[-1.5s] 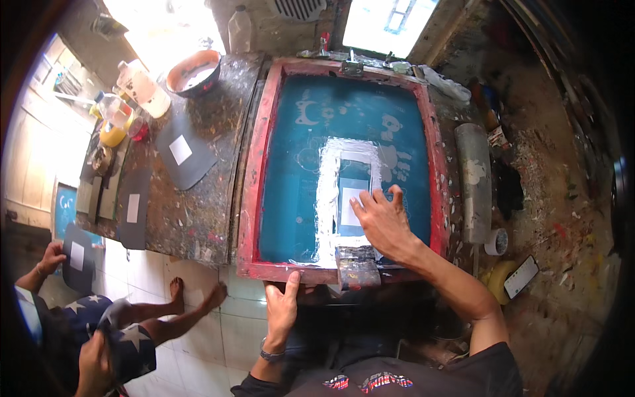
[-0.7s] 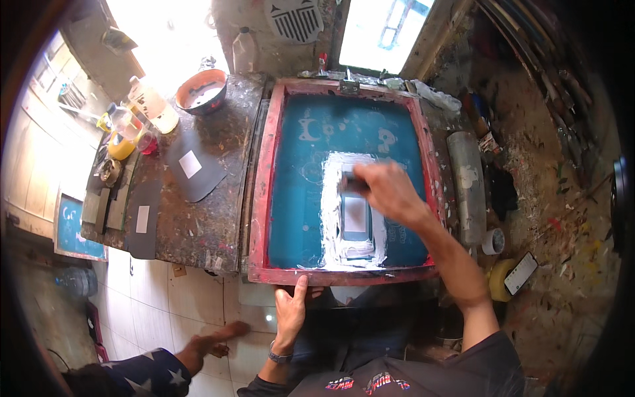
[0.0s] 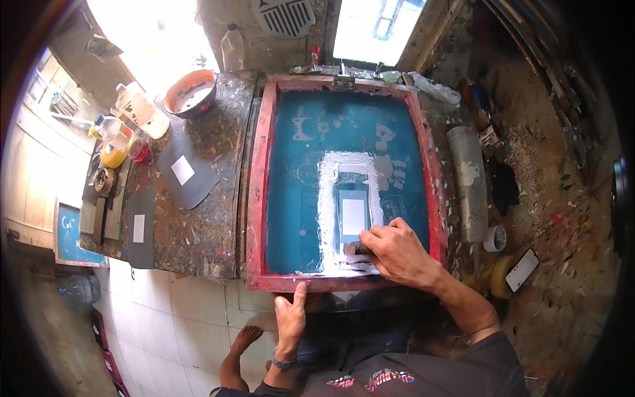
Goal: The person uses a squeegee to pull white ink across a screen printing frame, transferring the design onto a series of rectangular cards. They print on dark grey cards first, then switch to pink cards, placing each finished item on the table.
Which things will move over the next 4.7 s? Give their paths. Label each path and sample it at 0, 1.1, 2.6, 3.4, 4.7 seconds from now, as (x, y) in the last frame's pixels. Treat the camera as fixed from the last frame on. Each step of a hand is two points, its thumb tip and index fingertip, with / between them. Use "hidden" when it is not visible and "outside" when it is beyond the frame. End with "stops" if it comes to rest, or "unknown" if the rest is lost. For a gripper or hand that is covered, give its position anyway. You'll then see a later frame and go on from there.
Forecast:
red screen printing frame with blue mesh: (347, 181) (357, 130) (348, 183) (350, 179) (371, 177)
small ink-stained squeegee: (359, 248) (434, 114) (357, 186) (356, 259) (372, 252)
left hand: (301, 281)/(295, 289) (336, 234)/(288, 210) (298, 288)/(288, 279) (329, 230)/(351, 214) (291, 280)/(257, 292)
right hand: (369, 253)/(365, 243) (389, 118)/(446, 112) (357, 190)/(356, 183) (361, 264)/(351, 255) (356, 271)/(386, 249)

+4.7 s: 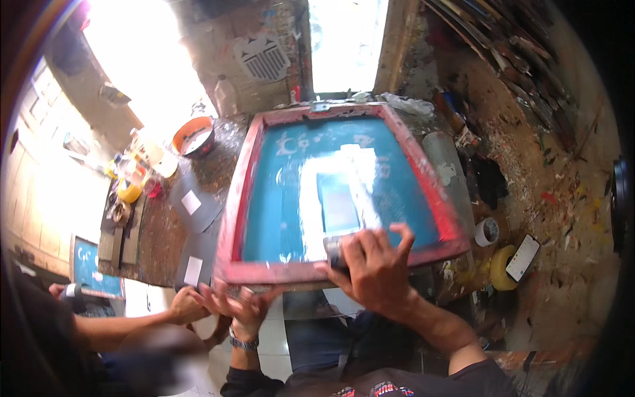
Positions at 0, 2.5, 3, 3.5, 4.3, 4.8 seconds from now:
red screen printing frame with blue mesh: (335, 191) hidden hidden (289, 68) (324, 158) (333, 197)
small ink-stained squeegee: (342, 251) hidden hidden hidden (326, 189) (336, 241)
dark grey card: hidden (337, 234) (333, 236) (330, 234) (334, 258) (334, 258)
left hand: (282, 287)/(247, 287) (337, 266)/(334, 246) (344, 287)/(342, 256) (339, 283)/(342, 254) (291, 259)/(271, 236) (290, 291)/(277, 285)

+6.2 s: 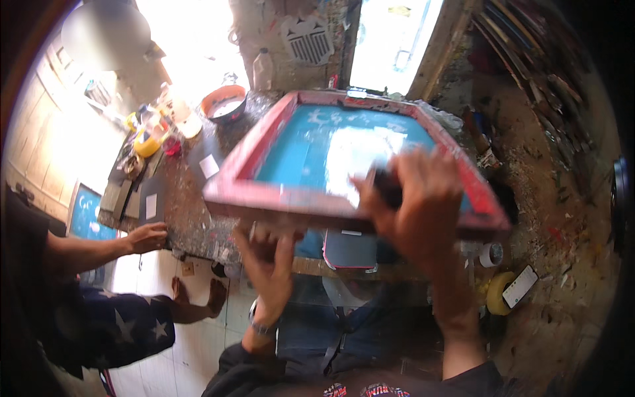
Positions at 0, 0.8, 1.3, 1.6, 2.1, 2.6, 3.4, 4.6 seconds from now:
red screen printing frame with blue mesh: (352, 159) (368, 79) (343, 176) (344, 185) (344, 185) (344, 185) (347, 185) (350, 194)
small ink-stained squeegee: (385, 187) (425, 24) (370, 248) (364, 262) (364, 262) (364, 262) (352, 239) (351, 241)
dark grey card: (350, 246) (190, 236) (198, 220) (198, 220) (198, 220) (198, 220) (198, 220) hidden
left hand: (294, 235)/(262, 212) (199, 209)/(192, 202) (385, 240)/(374, 220) (364, 265)/(356, 246) (377, 274)/(371, 258) (373, 279)/(372, 266) (296, 274)/(291, 269) (292, 282)/(290, 275)
right hand: (353, 184)/(387, 174) (390, 21)/(417, 13) (364, 287)/(386, 241) (464, 314)/(459, 296) (377, 226)/(362, 213) (378, 254)/(377, 221) (353, 251)/(356, 241) (352, 244)/(350, 235)

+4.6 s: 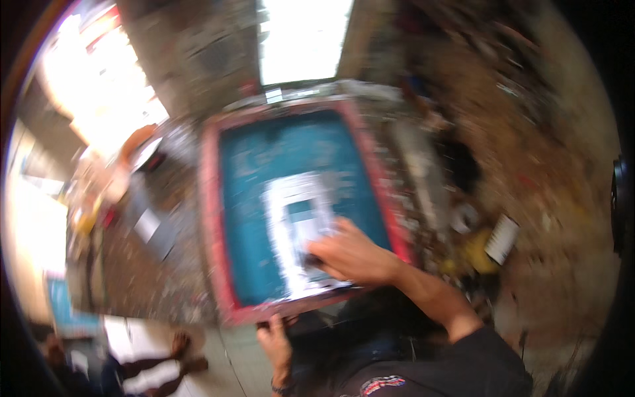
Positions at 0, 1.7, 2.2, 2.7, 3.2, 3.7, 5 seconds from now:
red screen printing frame with blue mesh: (301, 203) (269, 70) (295, 203) (310, 206) (310, 206) (310, 206) (287, 53)
small ink-stained squeegee: (317, 258) hidden (300, 210) (316, 237) (297, 255) (305, 254) outside
dark grey card: hidden (322, 256) hidden hidden hidden hidden (290, 249)
left hand: (274, 314)/(270, 306) (123, 315)/(118, 308) (266, 309)/(259, 311) (244, 351)/(211, 313) (286, 358)/(235, 327) (265, 313)/(246, 290) (266, 281)/(256, 279)
right hand: (319, 262)/(314, 254) outside (307, 213)/(303, 205) (324, 244)/(314, 234) (304, 261)/(296, 249) (313, 258)/(307, 248) outside

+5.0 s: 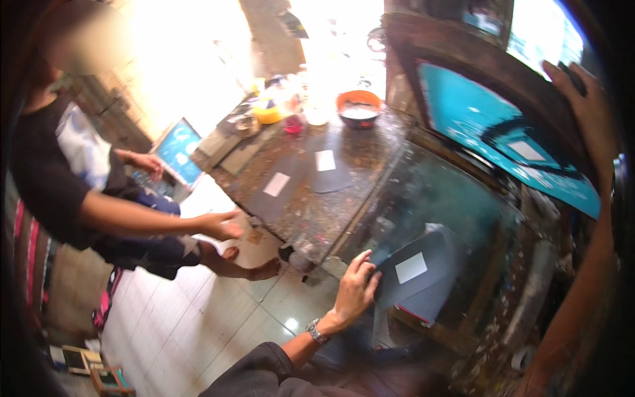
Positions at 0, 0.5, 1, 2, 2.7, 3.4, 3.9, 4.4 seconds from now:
red screen printing frame with blue mesh: (506, 129) (504, 129) (501, 129) (434, 243) (435, 242) (491, 137) (483, 141) (441, 244)
small ink-stained squeegee: (573, 79) hidden hidden (428, 262) (412, 300) (564, 89) (495, 204) (437, 259)
dark grey card: (411, 268) (305, 220) (305, 220) (305, 220) (305, 220) (305, 220) hidden hidden
dark grey card: (433, 296) (433, 296) (430, 272) hidden hidden (391, 269) (286, 191) (286, 191)
left hand: (374, 274)/(369, 266) (358, 274)/(364, 248) (404, 314)/(422, 288) (353, 305)/(349, 294) (358, 301)/(353, 294) (355, 273)/(350, 267) (301, 203)/(291, 181) (364, 298)/(362, 298)

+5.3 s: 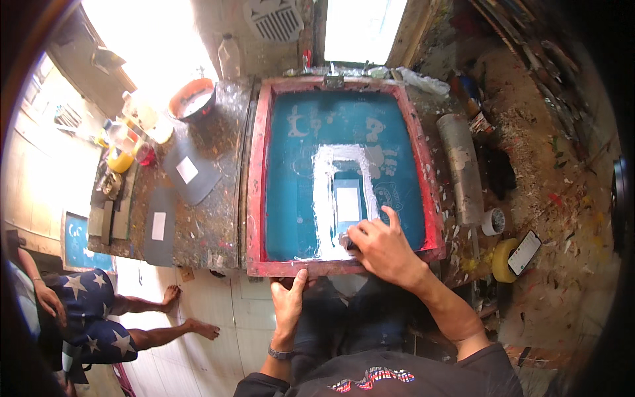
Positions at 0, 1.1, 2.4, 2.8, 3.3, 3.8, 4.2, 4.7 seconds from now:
red screen printing frame with blue mesh: (342, 174) (341, 41) (336, 175) (340, 174) (341, 171) (341, 171) (341, 171) (328, 114)
small ink-stained squeegee: (351, 241) hidden (344, 209) (345, 171) (352, 246) (349, 175) (346, 236) (382, 83)
left hand: (302, 271)/(294, 266) (164, 260)/(149, 253) (295, 274)/(282, 269) (296, 270)/(290, 274) (320, 214)/(345, 196) (318, 243)/(313, 207) (298, 275)/(283, 251) (318, 215)/(270, 209)
right hand: (352, 248)/(353, 234) outside (350, 207)/(346, 199) (351, 177)/(348, 171) (357, 251)/(350, 244) (354, 177)/(350, 170) (353, 238)/(343, 225) (350, 90)/(400, 84)

